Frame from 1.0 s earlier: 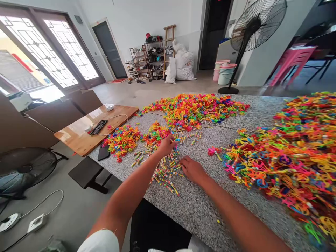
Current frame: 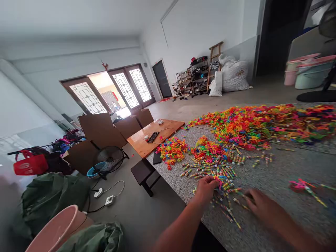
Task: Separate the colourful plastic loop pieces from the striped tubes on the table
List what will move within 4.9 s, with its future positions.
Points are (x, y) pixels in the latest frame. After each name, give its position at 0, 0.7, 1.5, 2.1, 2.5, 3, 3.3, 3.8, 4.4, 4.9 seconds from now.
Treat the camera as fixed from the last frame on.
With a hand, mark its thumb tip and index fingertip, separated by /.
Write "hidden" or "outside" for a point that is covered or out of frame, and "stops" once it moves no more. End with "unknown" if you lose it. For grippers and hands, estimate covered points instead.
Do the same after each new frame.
blue and pink loop piece: (218, 183) (252, 202) (258, 208) (261, 215) (276, 209) hidden hidden hidden hidden hidden
striped tube: (242, 194) (272, 214) (281, 215) (282, 225) (300, 221) hidden hidden hidden hidden hidden
red, yellow and green loop piece: hidden hidden hidden hidden hidden hidden (219, 155) (251, 190) (260, 198) (265, 200)
striped tube: hidden hidden hidden hidden hidden (250, 209) (250, 203) (269, 203) (280, 215) (285, 215)
left hand: (225, 185)/(222, 186) (253, 198)/(252, 203) (259, 203)/(256, 207) (263, 209)/(258, 215) (264, 197)/(266, 203) (230, 158)/(230, 152) (222, 157)/(218, 148) (251, 192)/(246, 191) (260, 200)/(255, 203) (271, 207)/(264, 213)
right hand: (249, 201)/(250, 201) (270, 212)/(261, 206) (276, 215)/(275, 211) (275, 224)/(273, 220) (295, 221)/(295, 216) (256, 210)/(251, 206) (257, 210)/(255, 209) (269, 203)/(268, 201) (284, 216)/(280, 214) (287, 218)/(284, 216)

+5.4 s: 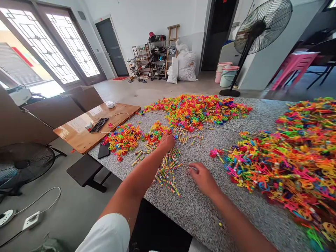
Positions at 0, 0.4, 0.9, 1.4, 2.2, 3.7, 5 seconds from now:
blue and pink loop cluster: hidden (170, 144) (161, 160) (165, 165) (176, 174) hidden hidden
striped tube: hidden hidden (178, 167) (178, 167) (186, 177) hidden hidden
left hand: (176, 141)/(173, 138) (174, 142)/(172, 144) (166, 161)/(163, 160) (168, 165)/(166, 167) (176, 174)/(174, 176) (166, 133)/(167, 129) (172, 161)/(170, 163)
right hand: (192, 167)/(189, 165) (180, 170)/(178, 165) (182, 170)/(181, 170) (178, 171)/(180, 169) (188, 179)/(184, 175) (225, 159)/(223, 155) (187, 170)/(188, 168)

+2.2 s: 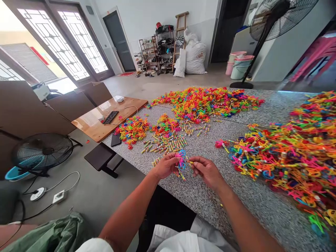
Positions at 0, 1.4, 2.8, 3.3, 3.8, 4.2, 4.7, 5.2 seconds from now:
pink and green loop piece: hidden hidden (177, 149) (187, 156) (190, 157) (245, 139) hidden hidden
striped tube: hidden hidden (189, 155) (196, 160) (201, 162) hidden hidden hidden
left hand: (182, 159)/(180, 161) (173, 125)/(173, 121) (178, 148)/(176, 150) (187, 154)/(186, 157) (191, 159)/(189, 164) (171, 132)/(172, 132) (172, 128)/(171, 126) (169, 143)/(166, 147)
right hand: (193, 163)/(189, 161) (230, 148)/(228, 145) (192, 156)/(193, 156) (195, 160)/(195, 157) (197, 162)/(196, 161) (249, 143)/(247, 142) (182, 144)/(182, 142) (184, 142)/(185, 142)

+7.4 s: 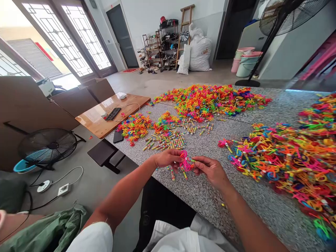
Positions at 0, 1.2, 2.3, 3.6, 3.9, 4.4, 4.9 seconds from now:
bright pink loop piece: (185, 161) (198, 159) hidden hidden hidden hidden hidden
striped tube: (193, 162) (208, 161) hidden hidden hidden hidden hidden
pink, blue and yellow loop piece: hidden hidden (166, 144) (182, 150) (185, 152) (184, 151) (183, 154)
striped tube: hidden hidden hidden (197, 151) (192, 157) stops
left hand: (186, 162)/(183, 163) (194, 159)/(193, 156) (167, 142)/(164, 145) (183, 153)/(180, 154) (185, 152)/(184, 153) (183, 153)/(184, 154) (183, 156)/(182, 156)
right hand: (196, 162)/(192, 159) (210, 160)/(208, 158) (180, 153)/(178, 151) (193, 151)/(195, 151) (192, 156)/(193, 155) (191, 158)/(191, 156) (189, 159)/(190, 157)

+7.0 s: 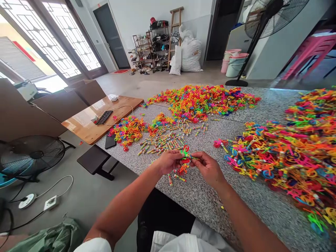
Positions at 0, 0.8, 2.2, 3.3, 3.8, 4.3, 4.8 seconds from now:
striped tube: (193, 157) (230, 141) hidden hidden hidden hidden hidden
red-orange loop cluster: hidden hidden hidden (170, 142) (177, 147) hidden hidden
striped tube: hidden hidden (170, 156) (181, 149) (190, 153) (193, 162) (195, 162)
left hand: (187, 155)/(184, 157) (158, 131)/(158, 131) unknown
right hand: (192, 160)/(191, 157) (232, 146)/(229, 145) (170, 158)/(170, 158) (180, 152)/(179, 151) (192, 155)/(192, 156) (192, 163)/(193, 164) (192, 162)/(193, 164)

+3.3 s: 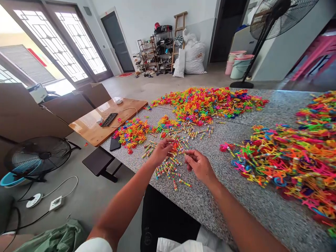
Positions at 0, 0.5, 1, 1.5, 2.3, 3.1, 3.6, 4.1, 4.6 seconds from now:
red-orange loop cluster: (174, 146) (182, 150) hidden hidden hidden hidden hidden hidden hidden
striped tube: (186, 153) (195, 157) (199, 167) (200, 167) (191, 150) (208, 148) (206, 164) (207, 166) (206, 168)
green and orange-red loop piece: hidden hidden hidden (172, 131) (173, 148) (194, 166) (190, 159) (199, 163) (199, 167)
left hand: (174, 145)/(175, 142) (183, 151)/(180, 148) (161, 130)/(161, 127) (173, 128)/(171, 129) (177, 144)/(177, 146) (197, 160)/(196, 160) (191, 159)/(188, 153) (201, 164)/(198, 156) (201, 169)/(199, 159)
right hand: (185, 156)/(184, 155) (198, 160)/(198, 160) (197, 167)/(198, 169) (198, 166)/(198, 168) (194, 152)/(193, 150) (212, 148)/(208, 145) (210, 166)/(209, 165) (210, 167)/(208, 165) (210, 171)/(206, 168)

